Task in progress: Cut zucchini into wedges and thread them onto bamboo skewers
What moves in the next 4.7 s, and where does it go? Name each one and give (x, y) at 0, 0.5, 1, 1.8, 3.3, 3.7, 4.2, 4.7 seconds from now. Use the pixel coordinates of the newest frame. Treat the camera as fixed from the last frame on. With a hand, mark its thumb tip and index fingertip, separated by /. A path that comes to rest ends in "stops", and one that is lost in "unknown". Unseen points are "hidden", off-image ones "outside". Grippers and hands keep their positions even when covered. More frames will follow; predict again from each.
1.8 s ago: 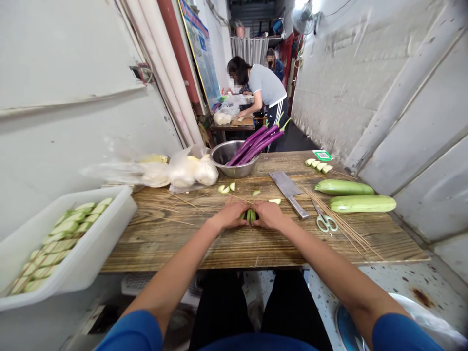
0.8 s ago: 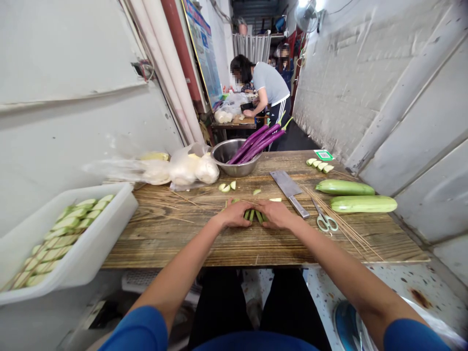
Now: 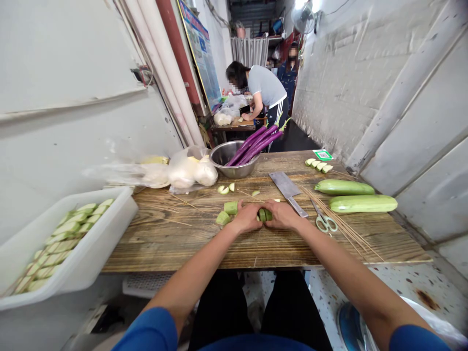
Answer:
bamboo skewer: hidden hidden hidden hidden (245, 257) (246, 257) (249, 261) (252, 266)
half-moon zucchini slice: hidden hidden hidden hidden (212, 221) (215, 220) (216, 220) (221, 220)
bunch of zucchini slices: (265, 214) (264, 215) (266, 217) (267, 218) (255, 218) stops
left hand: (262, 223)/(266, 209) (259, 223)/(266, 209) (267, 218)/(267, 202) (265, 215)/(271, 204) (210, 217)/(212, 214) (214, 215)/(214, 213) (216, 215)/(216, 214) (221, 216)/(221, 213)
right hand: (268, 223)/(261, 209) (268, 224)/(261, 208) (273, 224)/(264, 205) (279, 222)/(272, 207) (239, 255)/(235, 253) (239, 252)/(232, 243) stops

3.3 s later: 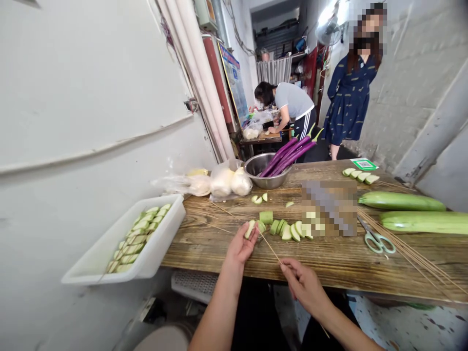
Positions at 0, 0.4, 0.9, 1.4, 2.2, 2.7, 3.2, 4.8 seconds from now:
bamboo skewer: (287, 269) (288, 269) (291, 274) (295, 280) (296, 283) (297, 283) (297, 285) (344, 268)
half-moon zucchini slice: (250, 229) (252, 228) (254, 229) (259, 229) (264, 229) (267, 230) (268, 234) (333, 243)
left hand: (249, 225)/(250, 222) (251, 223)/(252, 222) (254, 223)/(254, 223) (258, 224)/(258, 222) (264, 223)/(265, 223) (267, 225)/(267, 225) (268, 229)/(269, 229) (304, 232)/(302, 225)
right hand: (282, 266)/(276, 264) (281, 263)/(272, 253) (284, 264)/(275, 256) (282, 261)/(274, 255) (285, 261)/(275, 260) (285, 260)/(276, 260) (285, 260)/(275, 259) (337, 254)/(326, 257)

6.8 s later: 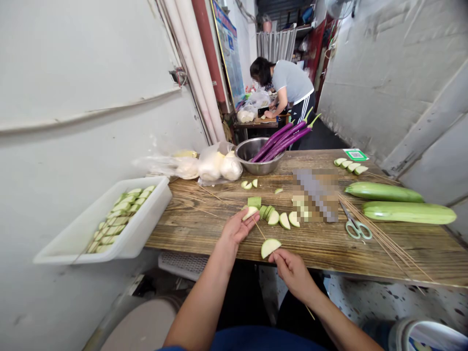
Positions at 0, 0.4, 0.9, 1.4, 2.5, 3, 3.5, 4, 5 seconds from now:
bamboo skewer: (282, 265) (284, 267) (285, 270) (284, 271) (275, 264) (275, 255) (326, 255) (326, 259) (282, 268)
half-moon zucchini slice: (270, 248) (271, 249) (272, 249) (271, 249) (265, 244) (267, 235) (319, 236) (319, 238) (271, 249)
half-moon zucchini slice: (250, 213) (252, 214) (255, 218) (256, 221) (256, 225) (263, 225) (316, 224) (316, 226) (264, 238)
half-moon zucchini slice: hidden hidden hidden hidden hidden hidden hidden (292, 228) (249, 214)
left hand: (248, 210)/(250, 208) (251, 212)/(253, 211) (254, 213)/(256, 213) (256, 217)/(256, 216) (255, 223)/(257, 220) (259, 221)/(263, 218) (296, 225)/(289, 217) (297, 229)/(292, 220) (247, 210)/(250, 210)
right hand: (274, 255)/(270, 265) (275, 256)/(271, 265) (276, 255)/(271, 266) (275, 254)/(269, 264) (271, 253)/(261, 257) (273, 243)/(265, 247) (323, 244)/(313, 249) (322, 248)/(314, 254) (276, 257)/(272, 267)

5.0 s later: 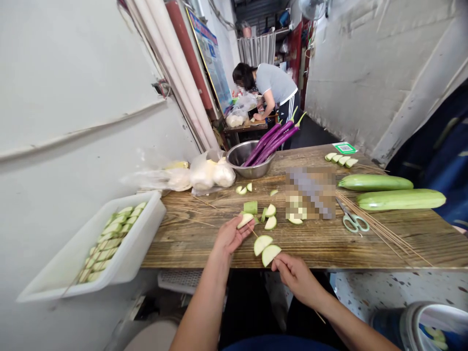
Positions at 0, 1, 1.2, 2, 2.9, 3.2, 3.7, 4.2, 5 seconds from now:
bamboo skewer: (284, 272) (286, 275) (285, 275) (282, 271) (280, 270) (282, 269) (292, 259) stops
half-moon zucchini slice: (271, 254) (273, 255) (273, 255) (271, 254) (270, 251) (271, 248) (281, 240) (286, 236) (285, 242)
half-moon zucchini slice: (263, 244) (266, 245) (265, 244) (264, 243) (263, 240) (265, 237) (276, 226) (279, 224) (280, 227)
half-moon zucchini slice: (245, 220) (252, 222) (254, 223) (254, 223) (257, 226) (261, 226) (271, 217) stops
left hand: (243, 216)/(246, 216) (250, 219)/(253, 219) (252, 220)/(255, 220) (251, 220)/(253, 219) (255, 222)/(259, 221) (261, 221)/(263, 222) (279, 226)/(281, 224) (286, 230)/(284, 229) (281, 220)/(280, 220)
right hand: (276, 261)/(274, 273) (278, 263)/(274, 274) (278, 262)/(273, 274) (276, 262)/(273, 271) (274, 258)/(270, 267) (275, 256)/(271, 265) (286, 248)/(282, 258) (290, 251)/(285, 259) (290, 253)/(285, 262)

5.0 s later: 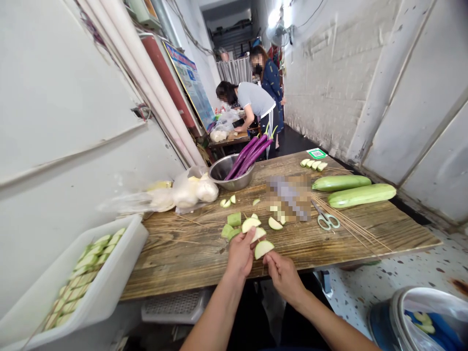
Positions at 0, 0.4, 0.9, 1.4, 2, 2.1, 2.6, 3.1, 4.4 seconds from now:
bamboo skewer: (272, 263) (274, 264) (277, 270) (327, 253) (303, 260) (295, 262) (270, 272) stops
half-moon zucchini slice: (263, 249) (266, 249) (268, 254) (321, 239) (298, 252) (290, 256) (266, 266) stops
half-moon zucchini slice: (257, 234) (261, 237) (260, 242) (315, 226) (291, 240) (282, 244) (258, 255) stops
half-moon zucchini slice: (251, 224) (253, 224) (257, 232) (310, 214) (285, 229) (276, 234) (250, 245) stops
half-moon zucchini slice: (275, 223) (275, 223) (275, 223) (276, 223) (269, 226) (259, 221) (238, 228) (238, 229) (242, 229)
left hand: (257, 227)/(258, 228) (258, 227)/(260, 228) (257, 223)/(260, 224) (286, 228)/(274, 222) (269, 229)/(267, 223) (259, 224)/(259, 222) (237, 226)/(238, 225) (236, 226)/(238, 226) (239, 227)/(241, 226)
right hand: (268, 258)/(265, 268) (270, 258)/(267, 268) (273, 262)/(270, 273) (324, 250)/(318, 255) (302, 261)/(300, 272) (295, 266)/(294, 277) (271, 274)/(271, 286) stops

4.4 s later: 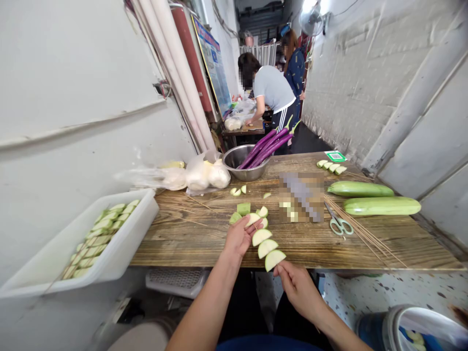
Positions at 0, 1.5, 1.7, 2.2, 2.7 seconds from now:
bamboo skewer: (278, 265) (280, 266) (280, 266) (280, 264) (264, 256)
half-moon zucchini slice: (275, 259) (277, 260) (277, 260) (276, 257) (261, 247)
half-moon zucchini slice: (267, 248) (269, 248) (269, 248) (269, 245) (255, 235)
half-moon zucchini slice: (261, 236) (264, 236) (264, 236) (264, 233) (248, 225)
half-moon zucchini slice: (253, 219) (259, 224) (259, 225) (260, 223) (240, 215)
left hand: (251, 217)/(252, 216) (259, 217)/(261, 220) (260, 218)/(262, 220) (261, 217)/(263, 219) (239, 218)/(248, 213)
right hand: (279, 268)/(276, 279) (281, 268)/(279, 279) (280, 268)/(278, 279) (278, 265)/(276, 276) (264, 257)/(263, 267)

